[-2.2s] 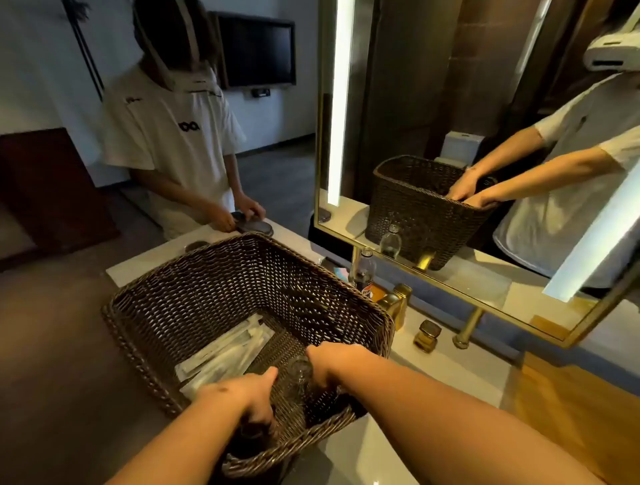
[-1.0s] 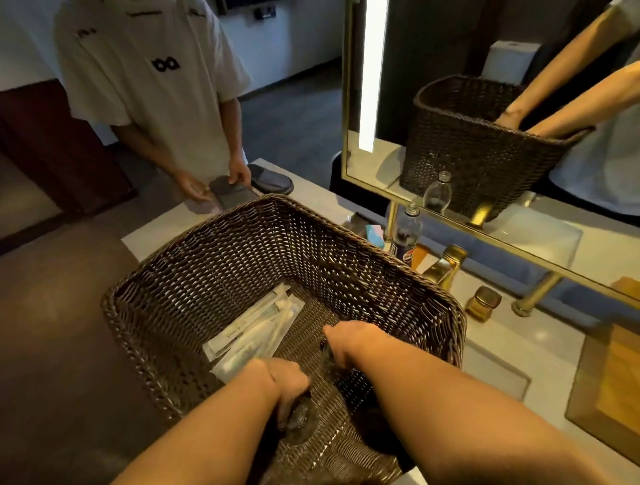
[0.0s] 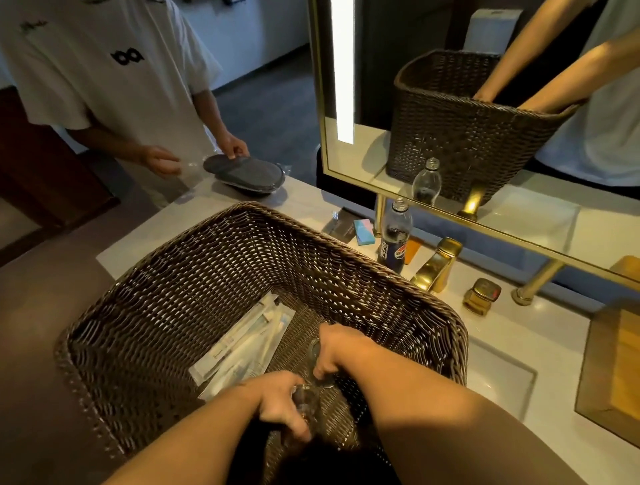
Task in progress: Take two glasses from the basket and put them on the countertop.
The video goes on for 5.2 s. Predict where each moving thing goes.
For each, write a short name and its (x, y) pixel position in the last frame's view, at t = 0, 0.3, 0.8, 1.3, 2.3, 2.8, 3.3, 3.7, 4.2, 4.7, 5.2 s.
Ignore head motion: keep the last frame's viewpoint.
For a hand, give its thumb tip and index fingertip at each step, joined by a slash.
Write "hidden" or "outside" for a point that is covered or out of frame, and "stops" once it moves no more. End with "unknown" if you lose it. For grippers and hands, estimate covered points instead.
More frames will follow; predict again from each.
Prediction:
clear drinking glass: (303, 408) (300, 406) (278, 375) (234, 308) outside outside outside outside outside outside outside
clear drinking glass: (319, 362) (315, 360) (310, 344) (289, 310) outside outside outside outside outside outside outside
left hand: (306, 441)/(306, 409) (317, 423)/(305, 399) (297, 381)/(291, 357) (254, 321)/(243, 287) outside outside outside outside outside outside outside
right hand: (319, 376)/(327, 334) (323, 376)/(328, 328) (324, 355)/(321, 327) (267, 329)/(294, 300) outside outside outside outside outside outside outside

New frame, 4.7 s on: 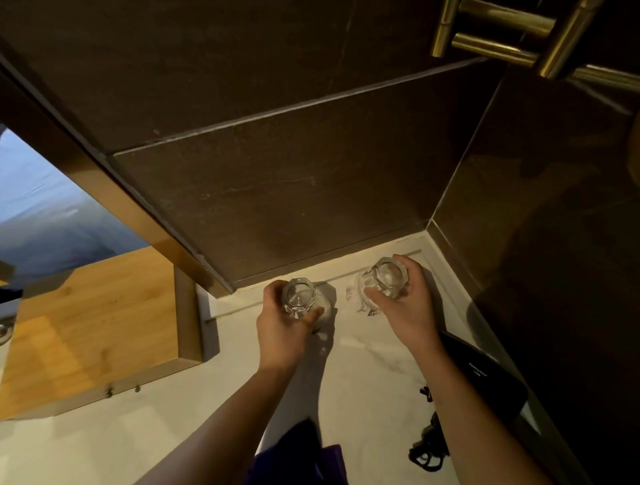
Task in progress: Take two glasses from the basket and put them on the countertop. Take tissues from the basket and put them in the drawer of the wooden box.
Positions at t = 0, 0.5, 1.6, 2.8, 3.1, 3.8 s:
clear drinking glass: (383, 281) (379, 285) (366, 281) (363, 291) (363, 291) hidden
left hand: (322, 310)/(292, 283) (316, 316)/(286, 287) (320, 312)/(292, 286) outside outside unknown
right hand: (368, 290)/(391, 257) (365, 294)/(387, 259) (354, 294)/(372, 259) outside/(245, 482) outside unknown

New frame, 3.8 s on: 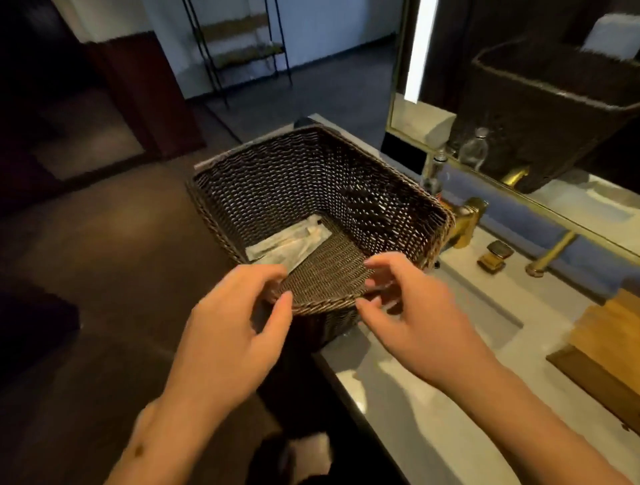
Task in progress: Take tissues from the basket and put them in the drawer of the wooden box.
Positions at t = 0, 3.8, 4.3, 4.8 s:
bunch of white packets: (290, 245) (331, 245) (388, 151) outside
right hand: (355, 304)/(358, 266) (332, 239)/(329, 236) (387, 136)/(392, 120) (628, 248)/outside

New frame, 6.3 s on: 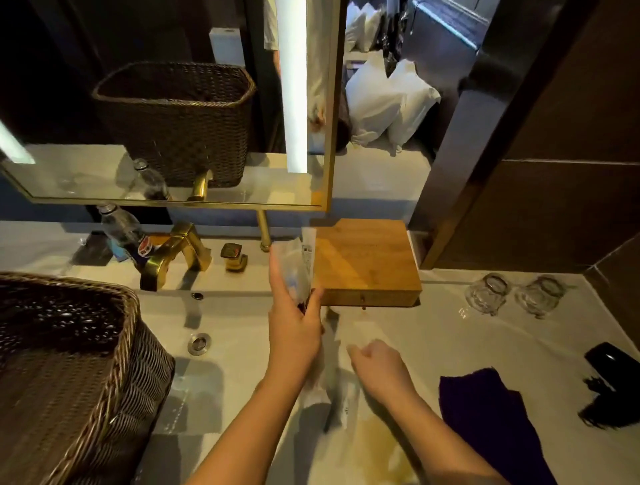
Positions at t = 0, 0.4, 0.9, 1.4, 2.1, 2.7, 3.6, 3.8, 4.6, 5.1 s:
bunch of white packets: (300, 320) (284, 384) (308, 382) (336, 274) (338, 259) stops
wooden box drawer: (364, 298) (364, 298) (364, 298) (364, 298) (365, 295) (363, 293) (369, 314) (370, 319) (371, 340) (372, 337)
left hand: (323, 284)/(277, 243) (300, 368)/(261, 323) (334, 348)/(315, 323) (337, 291)/(337, 238) (349, 269)/(353, 242) (350, 271)/(352, 246) stops
right hand: (344, 338)/(350, 361) (336, 388)/(349, 392) (330, 349)/(326, 363) (364, 324)/(360, 328) (365, 301)/(369, 296) (359, 300)/(361, 306) (359, 349)/(366, 357) (363, 362)/(368, 367) (368, 403)/(373, 410) (365, 401)/(371, 414)

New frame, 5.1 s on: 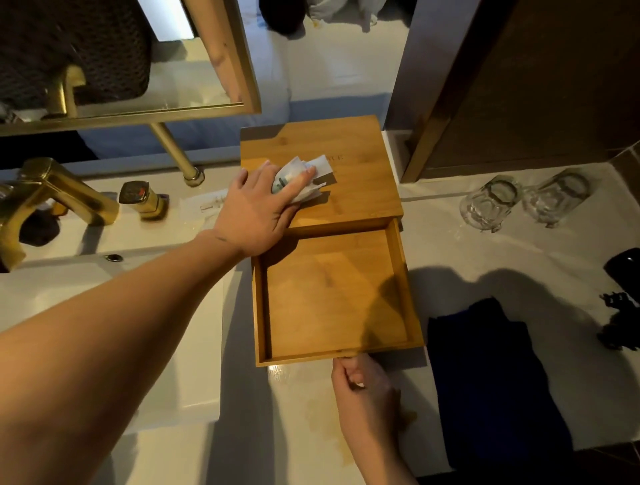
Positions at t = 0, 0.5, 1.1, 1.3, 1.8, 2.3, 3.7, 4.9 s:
bunch of white packets: (280, 187) (287, 185) (300, 324) (297, 340) (302, 324) (308, 340) (219, 391) (267, 358)
long white packet with green mark: hidden hidden hidden hidden hidden (349, 317) (323, 267) (312, 255)
left hand: (298, 203)/(306, 165) (296, 214)/(323, 157) (329, 291)/(267, 223) (323, 328)/(271, 250) (304, 353)/(281, 253) (301, 369)/(287, 270) (236, 362)/(211, 307) (268, 367)/(259, 312)
right hand: (335, 365)/(342, 384) (349, 369)/(348, 375) (317, 287)/(311, 283) (302, 285)/(333, 249) (319, 298)/(318, 280) (335, 292)/(338, 293) (378, 243)/(380, 231) (324, 258)/(328, 265)

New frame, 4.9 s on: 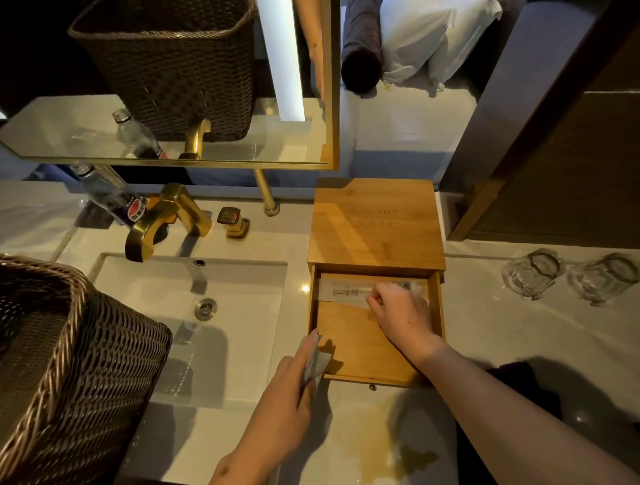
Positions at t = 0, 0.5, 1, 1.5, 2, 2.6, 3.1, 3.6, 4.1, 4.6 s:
bunch of white packets: (314, 368) (313, 365) (315, 362) (313, 363) (314, 363) (318, 357) (329, 360) (340, 360) (347, 374) (361, 379)
long white packet with black print: hidden (350, 296) (360, 302) (361, 306) (362, 296) (360, 296) (377, 306) stops
left hand: (313, 376)/(313, 329) (310, 380)/(312, 330) (311, 376)/(315, 326) (309, 377)/(313, 328) (312, 376)/(314, 327) (317, 371)/(320, 322) (341, 365)/(310, 300) (340, 377)/(322, 305) (345, 390)/(333, 311) (348, 393)/(353, 321)
right hand: (370, 294)/(373, 301) (367, 289)/(371, 289) (369, 319)/(373, 288) (370, 315)/(377, 299) (378, 295)/(371, 295) (382, 288)/(378, 287) (328, 339)/(331, 303) (354, 351)/(345, 337) (360, 343)/(350, 341) (399, 339)/(398, 329)

